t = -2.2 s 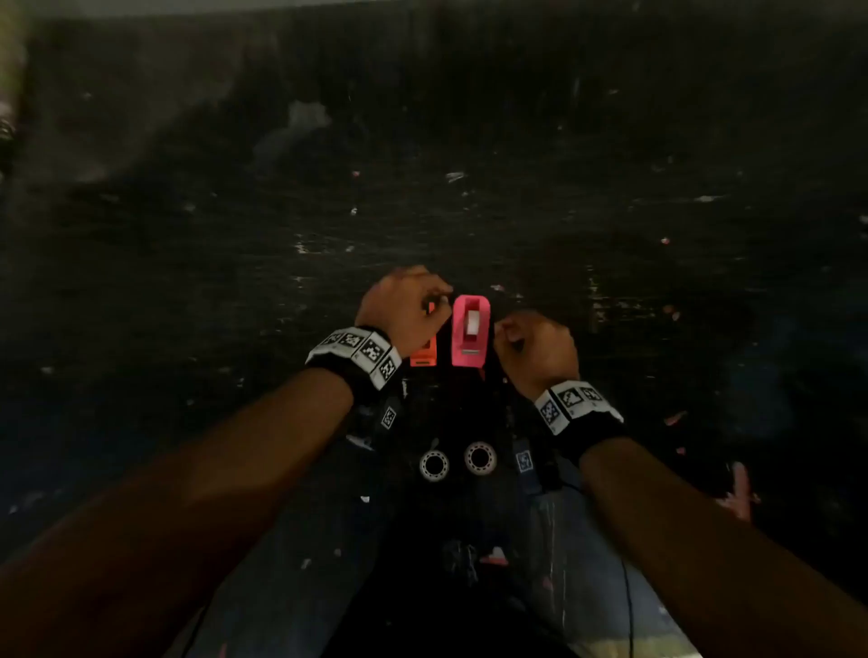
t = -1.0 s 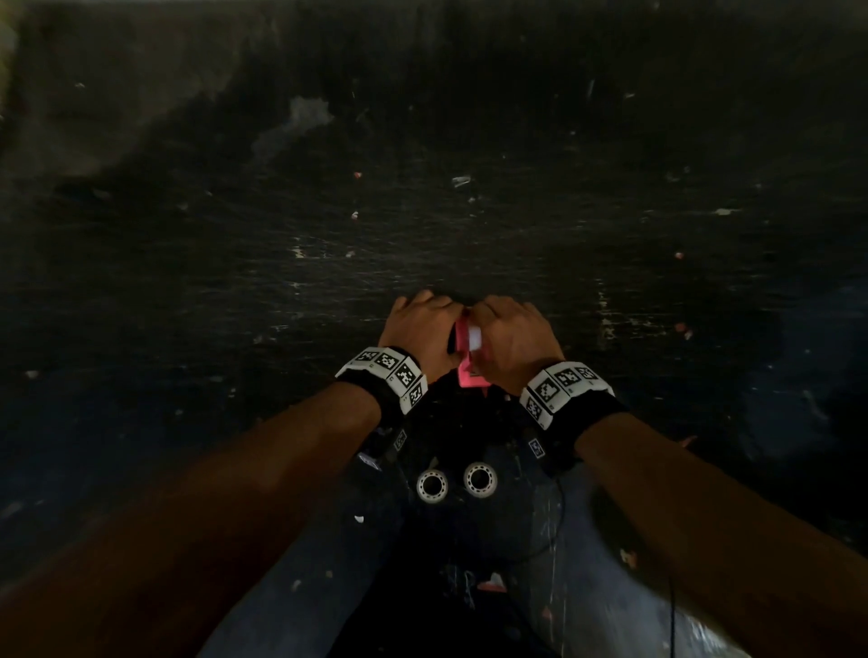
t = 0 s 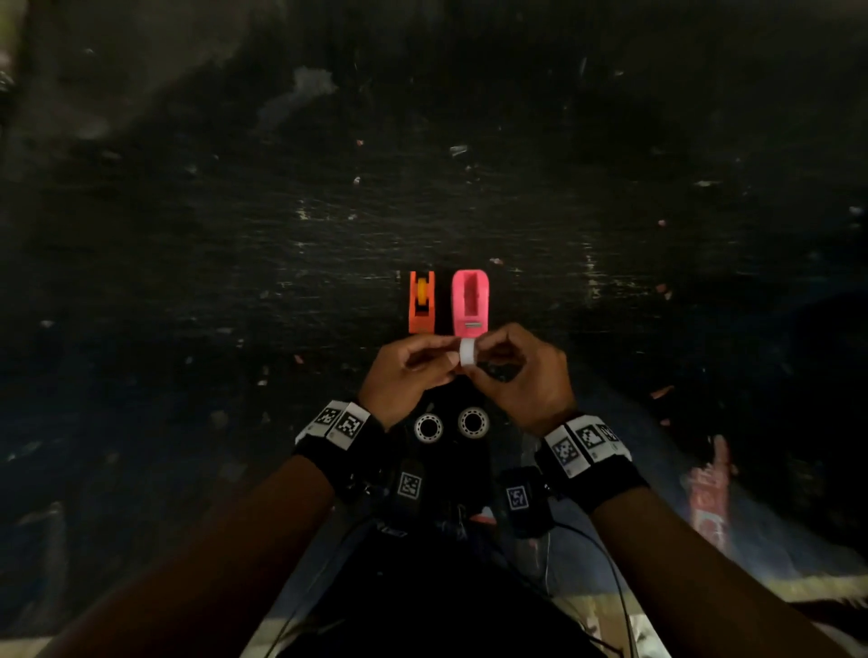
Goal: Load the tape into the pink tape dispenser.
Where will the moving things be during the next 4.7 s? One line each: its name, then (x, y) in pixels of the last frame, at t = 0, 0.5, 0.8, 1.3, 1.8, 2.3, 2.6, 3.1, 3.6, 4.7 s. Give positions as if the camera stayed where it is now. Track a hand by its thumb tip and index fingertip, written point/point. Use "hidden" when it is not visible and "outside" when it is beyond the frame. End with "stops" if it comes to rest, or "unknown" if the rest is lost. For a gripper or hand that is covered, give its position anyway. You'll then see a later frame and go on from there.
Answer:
white tape roll: (467, 353) (492, 350) (512, 389) stops
white tape roll: (473, 422) (473, 422) (473, 422) (472, 422) (480, 372) (485, 364) (485, 363) (486, 367) (473, 362) (471, 345)
small clear plastic spindle: (456, 355) (448, 347) (450, 354) (446, 363) (433, 364) (437, 369) (441, 367) (441, 370) (454, 368) (460, 345)
left hand: (449, 360)/(453, 345) (448, 356)/(443, 340) (451, 367)/(445, 351) (444, 375)/(440, 358) (431, 374)/(427, 358) (436, 380)/(432, 363) (438, 378)/(434, 361) (437, 381)/(434, 364) (450, 380)/(445, 362) (457, 363)/(461, 340)
right hand: (469, 371)/(481, 352) (487, 364)/(503, 340) (511, 403)/(509, 378) (469, 442)/(463, 406) (478, 377)/(480, 358) (481, 375)/(494, 351) (478, 373)/(479, 341) (478, 368)/(495, 373) (473, 379)/(472, 369) (468, 342)/(475, 332)

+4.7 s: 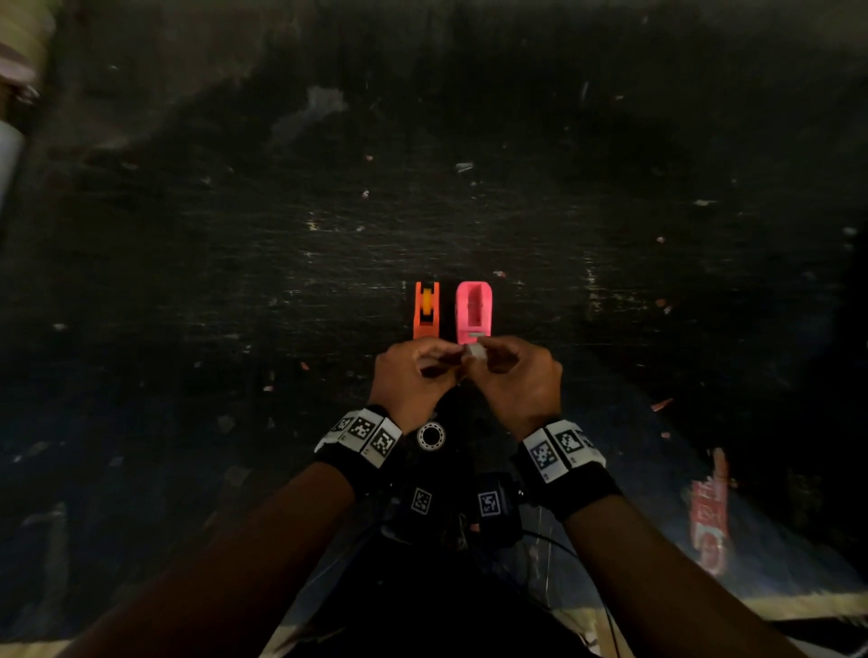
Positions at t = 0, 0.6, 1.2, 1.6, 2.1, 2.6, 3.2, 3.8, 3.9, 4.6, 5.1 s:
white tape roll: (475, 354) (488, 318) (482, 301) (477, 302) (477, 304) (475, 304) stops
left hand: (461, 371)/(465, 349) (469, 346)/(468, 272) (483, 350)/(465, 276) (483, 345)/(468, 278) (478, 347)/(468, 278) (481, 346)/(468, 275) (479, 343)/(473, 283) (480, 343)/(477, 283) (480, 342)/(477, 283) (477, 345)/(476, 288) (472, 346)/(477, 287)
right hand: (471, 351)/(478, 341) (482, 311)/(489, 321) (478, 292)/(490, 296) (474, 296)/(486, 295) (473, 310)/(478, 299) (479, 311)/(480, 306) (480, 316)/(480, 301) (480, 311)/(482, 305) (479, 313)/(480, 303) (485, 333)/(479, 327) (483, 348)/(479, 345)

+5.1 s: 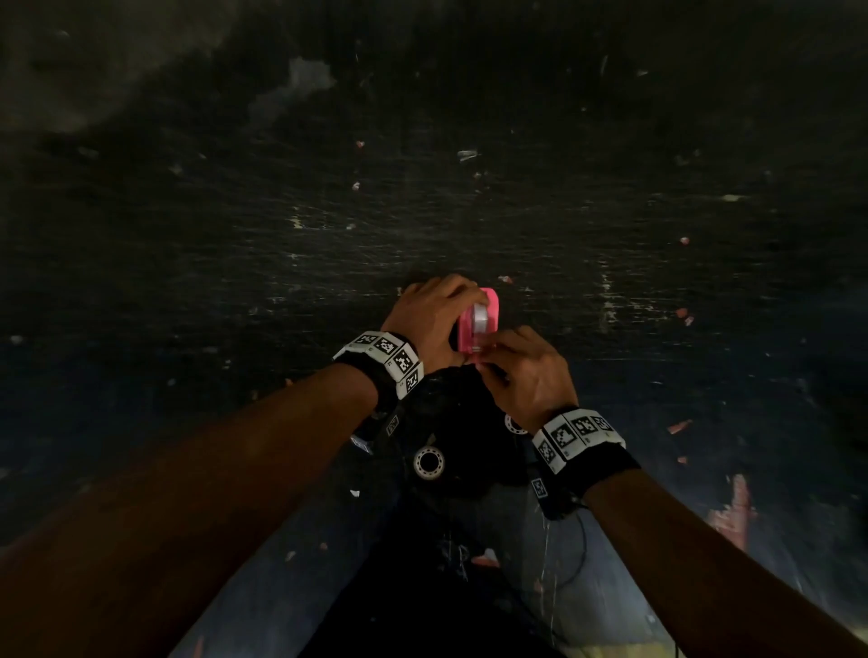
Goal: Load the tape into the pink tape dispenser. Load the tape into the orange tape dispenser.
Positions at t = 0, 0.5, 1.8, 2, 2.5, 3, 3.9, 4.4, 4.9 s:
orange tape dispenser body: hidden hidden (420, 344) (420, 351) (423, 363) (444, 351) (443, 353) (415, 357) (408, 358)
orange dispenser side plate: hidden hidden (405, 348) (402, 355) (401, 364) (336, 358) (325, 362) (318, 365) (318, 365)
yellow tape roll: hidden hidden (416, 331) (416, 337) (423, 346) (442, 333) (399, 319) (356, 348) (360, 356)
left hand: (475, 365)/(482, 298) (483, 365)/(483, 300) (423, 390)/(419, 303) (424, 403)/(419, 303) (405, 363)/(395, 317) (351, 369)/(341, 323) (410, 336)/(405, 303) (370, 363)/(366, 331) (371, 373)/(366, 338)
right hand: (487, 368)/(483, 364) (487, 357)/(484, 333) (428, 341)/(429, 314) (427, 350)/(427, 318) (434, 368)/(432, 319) (454, 351)/(457, 308) (450, 354)/(457, 303) (416, 357)/(413, 314) (410, 357)/(407, 315)

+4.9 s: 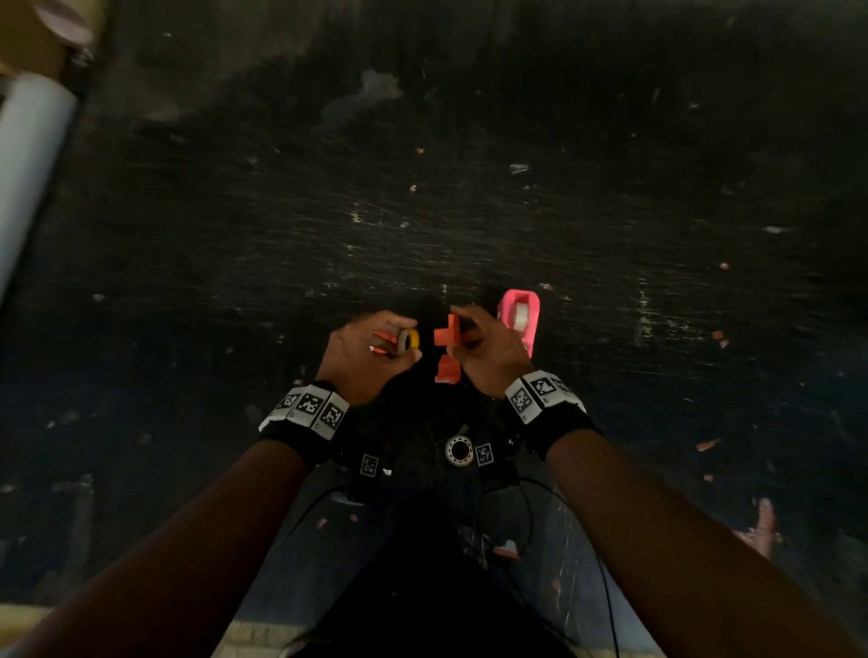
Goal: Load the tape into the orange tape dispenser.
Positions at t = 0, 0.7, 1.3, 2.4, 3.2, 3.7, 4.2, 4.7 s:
orange tape dispenser body: (450, 349) (501, 363) (520, 403) (481, 411) (477, 395) (477, 378) (480, 372) (481, 373)
orange dispenser side plate: (382, 343) (382, 343) (382, 343) (382, 343) (370, 332) (377, 327) (444, 373) (451, 364)
white tape roll: (460, 450) (460, 450) (460, 422) (472, 394) (474, 375) (473, 360) (479, 353) (477, 354)
yellow tape roll: (408, 341) (409, 367) stops
left hand: (417, 357)/(415, 325) (448, 437)/(446, 408) (465, 448)/(457, 417) (463, 420)/(469, 373) (375, 348)/(377, 326) (391, 331)/(370, 302) (445, 375)/(451, 337) (450, 363)/(457, 334)
right hand: (453, 347)/(453, 309) (503, 363)/(513, 320) (522, 405)/(533, 361) (489, 412)/(494, 354) (477, 397)/(486, 343) (478, 380)/(487, 328) (484, 377)/(494, 320) (485, 377)/(495, 320)

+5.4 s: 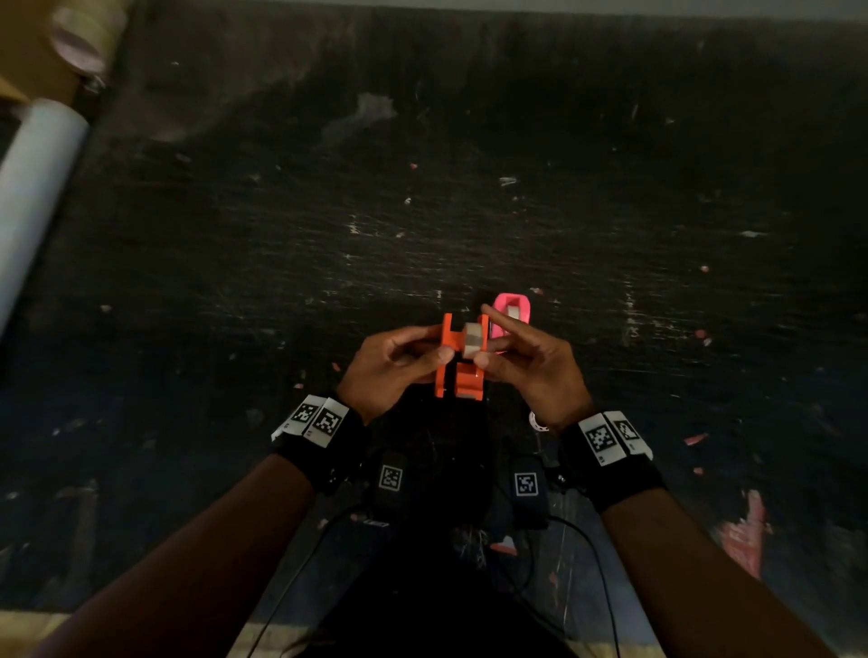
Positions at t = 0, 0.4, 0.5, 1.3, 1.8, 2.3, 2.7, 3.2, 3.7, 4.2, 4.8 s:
orange tape dispenser body: (475, 358) (465, 354) (463, 351) (462, 346) (452, 333) (455, 330) stops
orange dispenser side plate: (446, 354) (449, 350) (448, 347) (450, 338) (440, 329) stops
white tape roll: (472, 339) (465, 334) (464, 331) (465, 325) (453, 320) stops
left hand: (445, 353)/(450, 330) (452, 348)/(456, 323) (449, 344)/(453, 321) (454, 340)/(456, 316) (438, 346)/(440, 297) (444, 340)/(451, 301) (450, 340)/(450, 305) (451, 341)/(459, 315) (448, 341)/(472, 307) (446, 336)/(472, 304) (419, 402)/(419, 360)
right hand: (477, 361)/(484, 308) (470, 355)/(480, 307) (469, 353)/(479, 304) (469, 346)/(481, 299) (462, 351)/(465, 303) (464, 331)/(465, 315) (463, 334)/(465, 310) (464, 328)/(461, 320) (464, 369)/(461, 367) (459, 391)/(452, 366) (529, 444)/(543, 407)

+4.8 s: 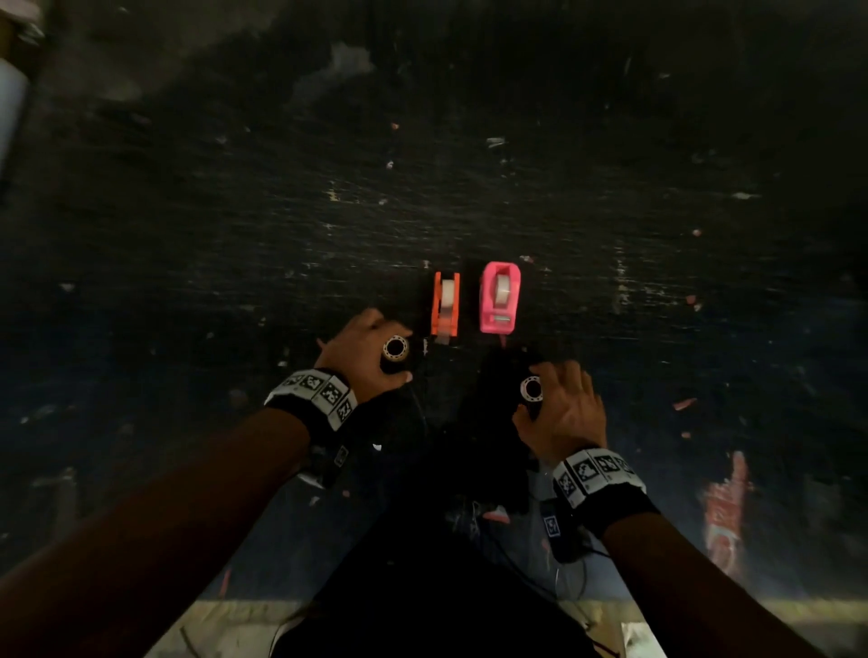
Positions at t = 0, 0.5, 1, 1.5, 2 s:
pink tape dispenser: (499, 297) (499, 297) (499, 297) (498, 298) (495, 266)
orange tape dispenser body: (446, 304) (446, 304) (446, 304) (447, 305) (447, 259)
orange dispenser side plate: (435, 303) (435, 303) (435, 303) (436, 304) (437, 261)
white tape roll: (533, 389) (378, 342) (367, 339) hidden hidden
white tape roll: (502, 289) (502, 289) (502, 289) (502, 290) (501, 259)
white tape roll: (448, 294) (448, 294) (448, 294) (448, 295) (447, 252)
yellow tape roll: (395, 349) (327, 341) (319, 340) (311, 340) hidden
left hand: (408, 377)/(407, 334) (336, 352)/(334, 321) (352, 348)/(347, 293) (441, 349)/(459, 269) (442, 299)/(455, 225)
right hand: (521, 415)/(535, 378) (389, 358)/(376, 326) (397, 326)/(393, 293) (500, 346)/(504, 252) (498, 298)/(498, 224)

